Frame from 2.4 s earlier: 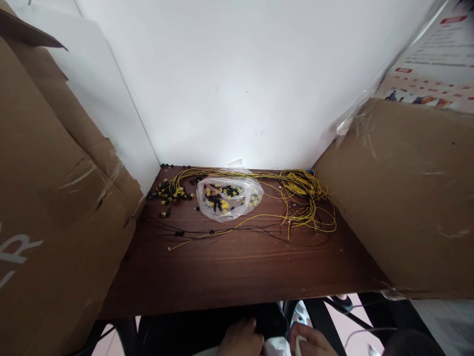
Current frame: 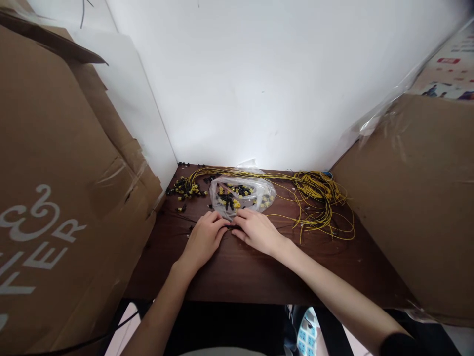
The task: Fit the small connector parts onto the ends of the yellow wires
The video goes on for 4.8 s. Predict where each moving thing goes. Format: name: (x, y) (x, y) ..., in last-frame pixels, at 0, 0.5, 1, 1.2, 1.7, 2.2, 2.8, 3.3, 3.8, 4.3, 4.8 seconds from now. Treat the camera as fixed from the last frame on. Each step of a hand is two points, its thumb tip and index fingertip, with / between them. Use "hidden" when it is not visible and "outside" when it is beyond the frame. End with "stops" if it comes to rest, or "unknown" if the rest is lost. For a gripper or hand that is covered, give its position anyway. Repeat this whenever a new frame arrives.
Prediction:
single yellow wire: (273, 215) (274, 216) (232, 219) (231, 217) (227, 219) (232, 217) (228, 224) stops
thin black wires: (230, 227) (228, 231) (223, 221) (213, 221) (209, 216) (213, 218) (209, 224) (207, 222) (210, 221) stops
left hand: (226, 226)/(231, 226) (223, 230)/(223, 231) (210, 218)/(211, 212) (181, 218)/(180, 203) (179, 206)/(187, 195) (186, 219)/(196, 214) (184, 235)/(182, 221) (189, 229)/(186, 215) (194, 222)/(191, 208) (199, 220)/(200, 207) (197, 220)/(196, 208)
right hand: (233, 230)/(234, 227) (238, 232)/(240, 233) (237, 222)/(238, 225) (236, 218)/(235, 220) (232, 223)/(227, 221) (237, 217)/(235, 222) (232, 226)/(228, 228) (231, 229)/(224, 226) (231, 227)/(225, 226) (232, 227)/(228, 228) (234, 228)/(230, 229)

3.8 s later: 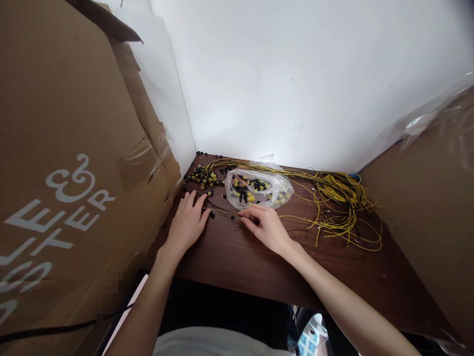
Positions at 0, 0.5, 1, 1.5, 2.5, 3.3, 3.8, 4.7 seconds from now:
single yellow wire: (238, 216) (240, 216) (241, 217) (239, 219) (242, 219) (255, 207) (252, 209) (263, 223)
left hand: (207, 209)/(205, 195) (212, 208)/(213, 196) (210, 208)/(210, 196) (213, 202)/(204, 189) (192, 196)/(181, 182) (190, 194)/(192, 193) (192, 189)/(194, 190) (191, 188)/(194, 187)
right hand: (244, 219)/(238, 217) (245, 218)/(240, 218) (246, 219)/(242, 220) (243, 222)/(240, 223) (249, 221)/(244, 224) (259, 206)/(256, 208) (257, 209)/(253, 212) (271, 222)/(268, 227)

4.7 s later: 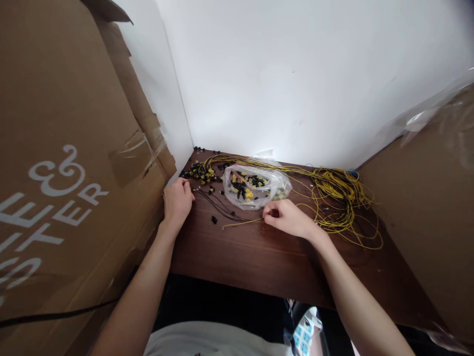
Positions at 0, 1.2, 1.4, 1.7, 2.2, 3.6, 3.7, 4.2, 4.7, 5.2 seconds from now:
single yellow wire: (261, 220) (237, 216) (239, 216) (291, 214) (247, 213) (251, 209) (250, 210) (253, 213) (227, 215) (251, 210)
thin black wires: (221, 212) (230, 206) stops
left hand: (188, 183)/(191, 183) (229, 214)/(229, 216) (225, 206)/(224, 194) (247, 219)/(252, 215) (207, 192)/(210, 188) (233, 196)/(234, 207) (222, 190)/(221, 201) (222, 190)/(223, 194) (266, 224)/(267, 228) (212, 198)/(211, 198)
right hand: (269, 218)/(266, 223) (245, 226)/(238, 223) (246, 220)/(241, 223) (246, 219)/(251, 235) (274, 210)/(275, 216) (269, 219)/(266, 222) (271, 221)/(269, 225) (275, 224)/(274, 228) stops

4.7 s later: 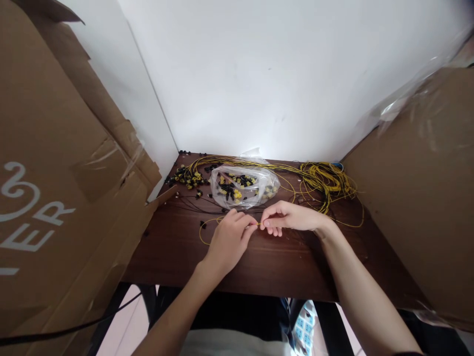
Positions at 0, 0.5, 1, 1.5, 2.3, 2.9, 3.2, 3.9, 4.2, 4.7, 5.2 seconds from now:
single yellow wire: (215, 220) (238, 213) (239, 204) (264, 199) (261, 258) (266, 275) (266, 277) (265, 281) (278, 277) stops
small black connector: hidden hidden hidden hidden hidden hidden hidden (263, 197) (292, 226) (291, 228) (286, 225)
left hand: (254, 225)/(256, 229) (196, 205)/(196, 204) (194, 209)/(193, 209) (218, 209)/(220, 215) (214, 186)/(227, 184) (234, 194)/(232, 194) (235, 196)/(234, 195) (259, 199)/(263, 197) (293, 227)/(295, 225) (288, 227)/(289, 225) (284, 226)/(286, 225)
right hand: (263, 226)/(263, 232) (265, 224)/(267, 229) (277, 189)/(277, 190) (306, 164)/(296, 171) (284, 178)/(282, 174) (261, 196)/(259, 189) (256, 199)/(255, 193) (259, 199)/(255, 198) (263, 196)/(259, 196) stops

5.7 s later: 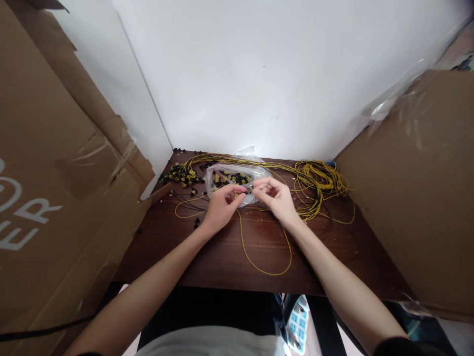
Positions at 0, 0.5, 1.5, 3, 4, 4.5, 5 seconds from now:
right hand: (253, 190)/(254, 186) (248, 198)/(249, 192) (249, 196)/(249, 199) (251, 200)/(251, 204) (248, 198)/(245, 200) (249, 197)/(247, 194) (250, 196)/(250, 194)

